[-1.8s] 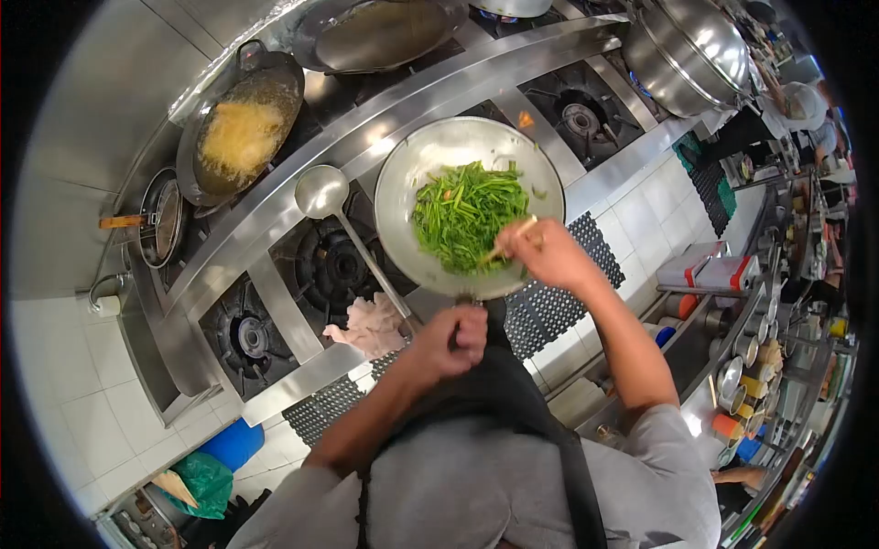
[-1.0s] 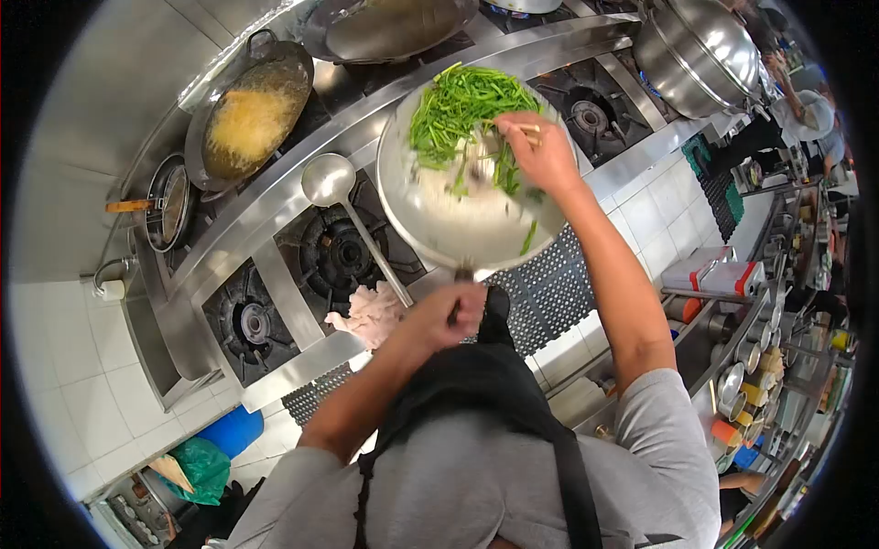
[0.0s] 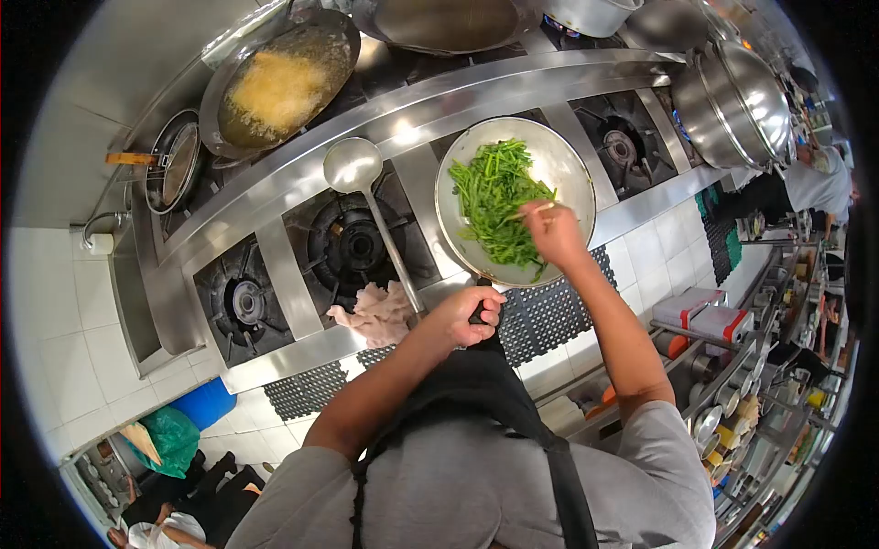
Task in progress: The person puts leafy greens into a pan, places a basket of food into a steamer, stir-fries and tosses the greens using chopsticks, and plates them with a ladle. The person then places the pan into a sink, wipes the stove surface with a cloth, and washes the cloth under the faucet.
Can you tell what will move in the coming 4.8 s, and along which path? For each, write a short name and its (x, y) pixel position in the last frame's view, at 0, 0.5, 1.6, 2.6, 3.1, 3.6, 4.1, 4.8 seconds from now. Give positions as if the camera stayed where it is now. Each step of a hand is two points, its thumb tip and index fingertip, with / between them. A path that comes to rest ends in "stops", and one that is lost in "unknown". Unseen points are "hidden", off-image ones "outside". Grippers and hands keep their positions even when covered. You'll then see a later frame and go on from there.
silver pan with black handle: (515, 202) (515, 201) (516, 215) (507, 189) (510, 188) (500, 233) (502, 222) (521, 192)
leafy greens: (500, 200) (498, 202) (535, 117) (497, 195) (500, 197) (502, 235) (510, 182) (515, 196)
pair of wooden chopsticks: (532, 211) (524, 171) (566, 169) (535, 200) (537, 185) (529, 289) (531, 231) (571, 193)
left hand: (501, 297)/(485, 299) (503, 295)/(489, 297) (494, 332)/(474, 333) (500, 283)/(487, 285) (499, 279)/(486, 282) (483, 326)/(470, 326) (474, 321)/(454, 321) (507, 282)/(492, 282)
right hand: (532, 203)/(528, 207) (514, 174)/(508, 177) (563, 180)/(557, 172) (532, 191)/(527, 196) (532, 186)/(528, 186) (532, 277)/(523, 278) (536, 228)/(529, 225) (572, 191)/(560, 194)

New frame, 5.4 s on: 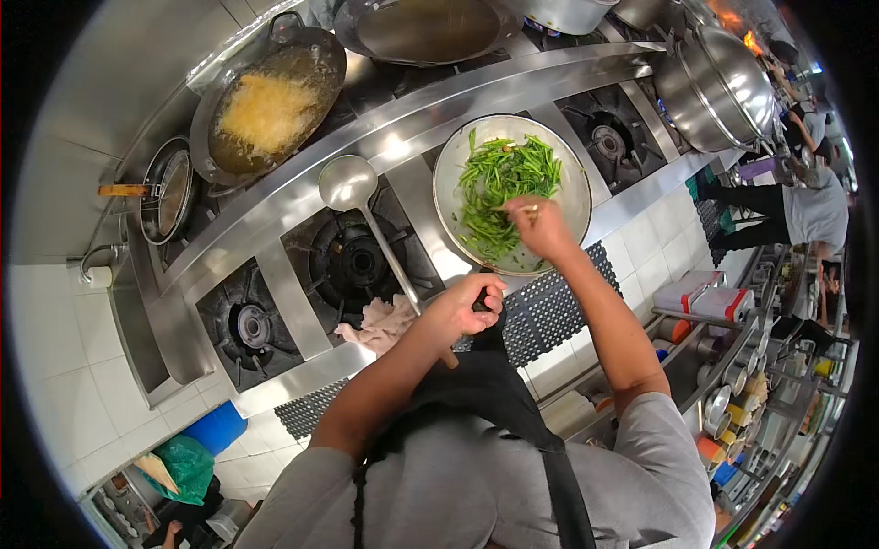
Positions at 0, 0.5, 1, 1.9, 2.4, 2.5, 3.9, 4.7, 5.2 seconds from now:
silver pan with black handle: (512, 194) (512, 191) (515, 183) (501, 195) (498, 189) (497, 188) (497, 184) (501, 183) (485, 243)
leafy greens: (505, 188) (507, 187) (505, 154) (499, 203) (485, 185) (483, 191) (494, 179) (498, 176) (482, 242)
pair of wooden chopsticks: (518, 209) (555, 192) (544, 178) (578, 208) (517, 195) (522, 203) (492, 200) (494, 202) (521, 284)
left hand: (503, 284)/(488, 285) (502, 276)/(486, 279) (495, 303)/(481, 304) (491, 288)/(475, 289) (493, 283)/(479, 284) (493, 281)/(479, 281) (491, 272)/(480, 272) (494, 270)/(479, 272) (480, 334)/(462, 340)
right hand: (518, 203)/(513, 201) (548, 191)/(543, 188) (542, 184)/(533, 179) (568, 200)/(560, 204) (515, 194)/(509, 197) (520, 200)/(516, 205) (503, 190)/(498, 192) (500, 198)/(496, 196) (524, 269)/(513, 277)

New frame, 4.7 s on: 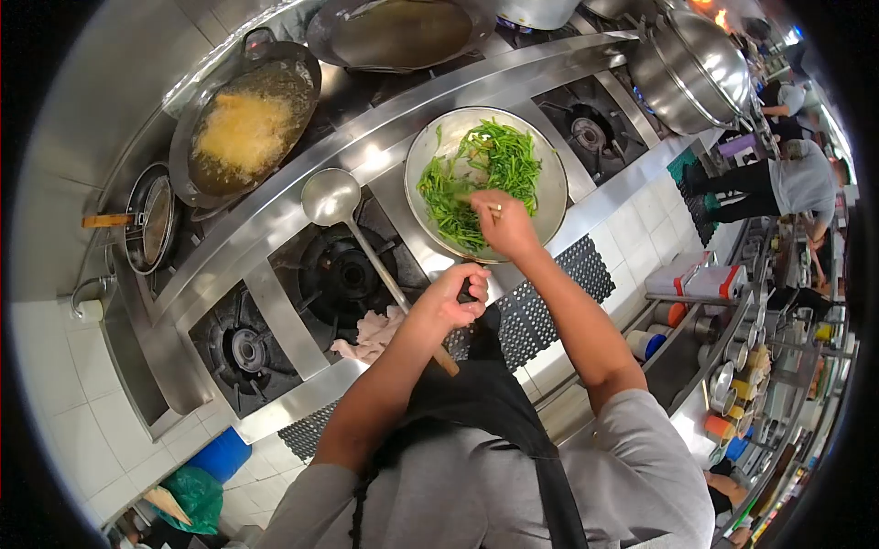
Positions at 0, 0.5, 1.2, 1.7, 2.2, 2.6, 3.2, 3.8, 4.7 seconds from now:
silver pan with black handle: (486, 184) (472, 244) (485, 170) (480, 193) (479, 192) (479, 190) (480, 185) (487, 183) (510, 190)
leafy greens: (482, 177) (465, 240) (457, 168) (463, 193) (464, 176) (461, 182) (466, 184) (474, 186) (501, 206)
pair of wooden chopsticks: (481, 203) (517, 284) (523, 175) (527, 175) (472, 189) (491, 157) (503, 164) (518, 216) (632, 186)
left hand: (486, 272)/(472, 276) (479, 338)/(461, 345) (490, 281)/(471, 285) (488, 286)/(470, 288) (484, 285)/(470, 286) (486, 282)/(474, 282) (476, 266)/(484, 276) (499, 270)/(495, 273) (531, 275)/(527, 282)
right hand: (486, 198)/(481, 197) (517, 268)/(507, 277) (513, 183)/(504, 184) (527, 169)/(517, 173) (476, 188)/(468, 191) (488, 156)/(482, 159) (503, 166)/(496, 166) (518, 216)/(505, 217) (650, 182)/(630, 175)

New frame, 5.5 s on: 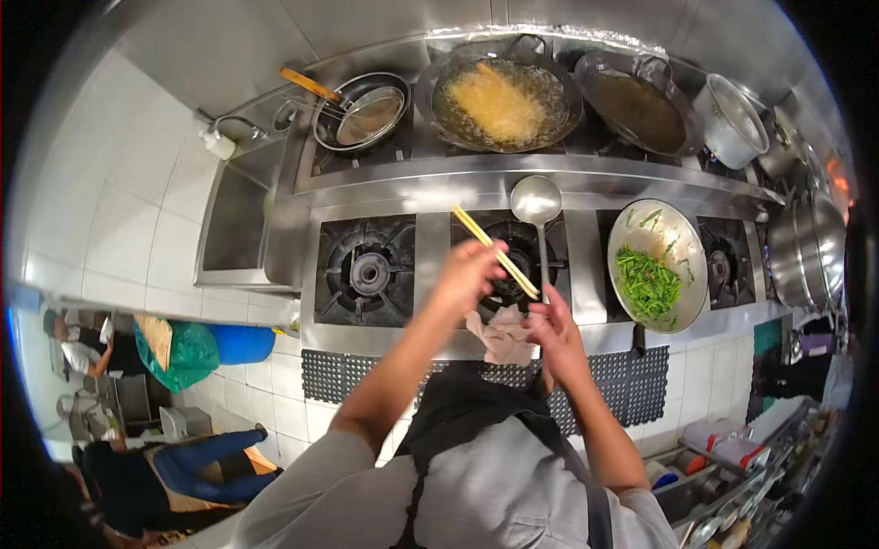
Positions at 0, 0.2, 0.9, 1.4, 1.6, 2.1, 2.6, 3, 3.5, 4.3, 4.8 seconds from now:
silver pan with black handle: (658, 265) (658, 265) (658, 265) (658, 265) (659, 266) (660, 269) (659, 269) (660, 269) (645, 300) (656, 279) (645, 296)
leafy greens: (647, 284) (647, 284) (647, 284) (647, 284) (652, 289) (661, 290) (655, 281) (663, 286) (630, 306) (659, 278) (641, 289)
pair of wooden chopsticks: (497, 254) (434, 183) (419, 148) stops
long steel ladle: (543, 261) (544, 263) (656, 314) (663, 288) (657, 328) (663, 356) (672, 375) (709, 395) (653, 408) (651, 370) (651, 407)
left hand: (499, 245)/(503, 246) (438, 179)/(434, 183) (531, 331)/(534, 334) (645, 332)/(642, 338) (640, 329)/(639, 337) (639, 336)/(640, 342) (633, 330)/(635, 335) (636, 328)/(635, 331) (618, 363)/(606, 355) (633, 339)/(625, 336) (623, 345)/(613, 340)
right hand: (536, 323)/(552, 289) (532, 360)/(556, 342) (621, 418)/(623, 396) (657, 365)/(664, 353) (680, 418)/(690, 391) (675, 443)/(680, 424) (678, 464)/(688, 445) (725, 468)/(736, 445) (648, 495)/(654, 482) (630, 431)/(634, 427) (666, 484)/(666, 478)

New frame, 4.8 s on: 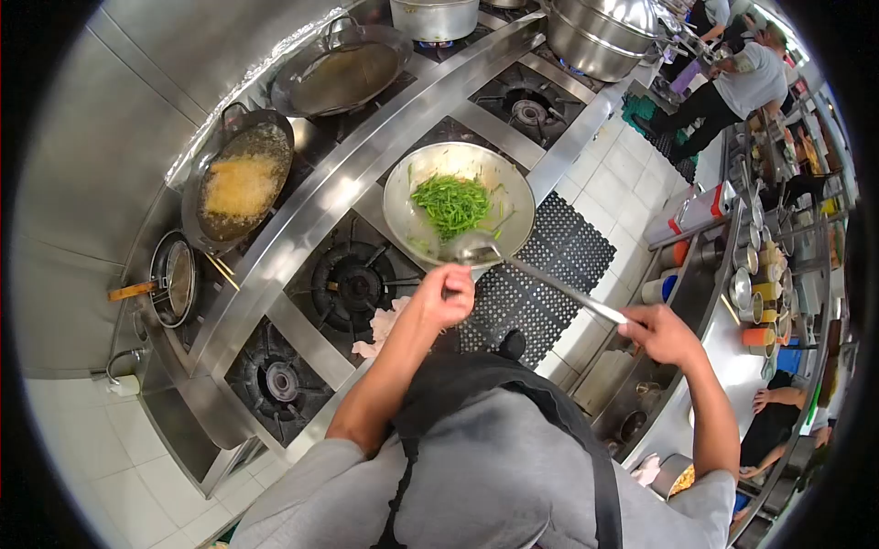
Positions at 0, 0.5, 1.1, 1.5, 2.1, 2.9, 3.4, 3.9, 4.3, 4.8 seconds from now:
silver pan with black handle: (459, 206) (467, 197) (488, 136) (506, 214) (593, 290) (698, 360) (710, 325) (722, 337) (741, 366) (749, 374)
leafy greens: (452, 205) (446, 184) (484, 112) (502, 177) (614, 298) (753, 421) (711, 409) (709, 422) stops
long steel ladle: (547, 280) (534, 230) (564, 220) (550, 278) (630, 381) (722, 470) (682, 439) (687, 429) (721, 410) (716, 421)
left hand: (465, 264)/(452, 269) (471, 259)/(458, 265) (506, 259)/(489, 267) (497, 296)/(479, 300) (563, 367)/(550, 365) (669, 392)/(666, 388) (691, 344)/(689, 338) (703, 348)/(700, 340) (715, 374)/(712, 364) (725, 378)/(724, 367)
right hand: (622, 327)/(620, 320) (590, 325)/(587, 313) (569, 301)/(560, 295) (571, 354)/(553, 352) (629, 438)/(613, 433) (692, 502)/(687, 495) (644, 454)/(650, 456) (646, 438)/(651, 442) (681, 435)/(686, 433) (671, 464)/(691, 460)

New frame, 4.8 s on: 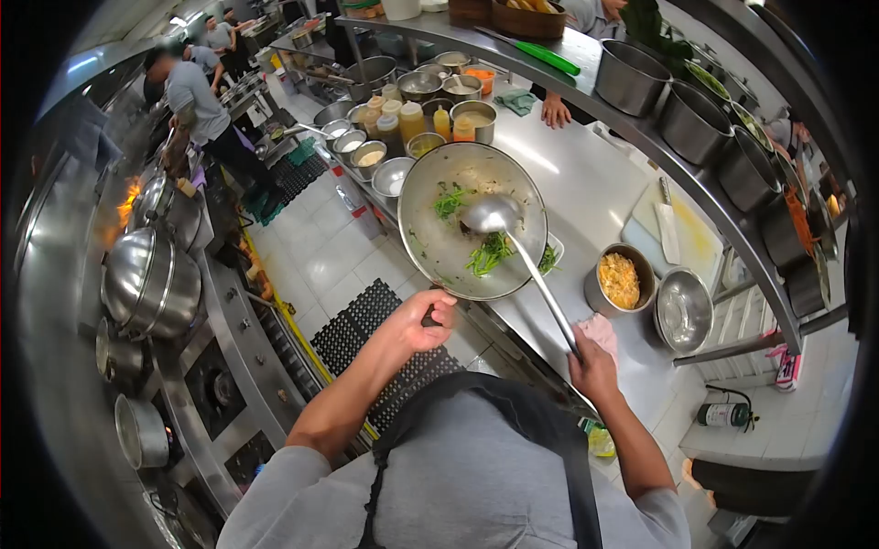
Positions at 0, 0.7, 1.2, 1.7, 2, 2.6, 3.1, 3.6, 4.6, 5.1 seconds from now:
silver pan with black handle: (472, 221) (495, 219) (504, 205) (508, 191) (516, 185) (527, 186) (534, 186) (451, 228) outside hidden
long steel ladle: (533, 274) (528, 254) (517, 285) (550, 281) (566, 303) (567, 296) (567, 296) (536, 334) outside outside
left hand: (452, 299)/(437, 301) (462, 303)/(448, 305) (470, 281)/(454, 283) (477, 270)/(463, 270) (486, 262)/(479, 264) (499, 261)/(494, 263) (506, 265)/(499, 267) (452, 324)/(444, 329) outside unknown
right hand: (570, 356)/(574, 325) (557, 334)/(564, 304) (566, 365)/(569, 334) (573, 352)/(580, 324) (585, 373)/(592, 346) (592, 365)/(597, 338) (599, 363)/(602, 336) (587, 400)/(585, 374) outside outside

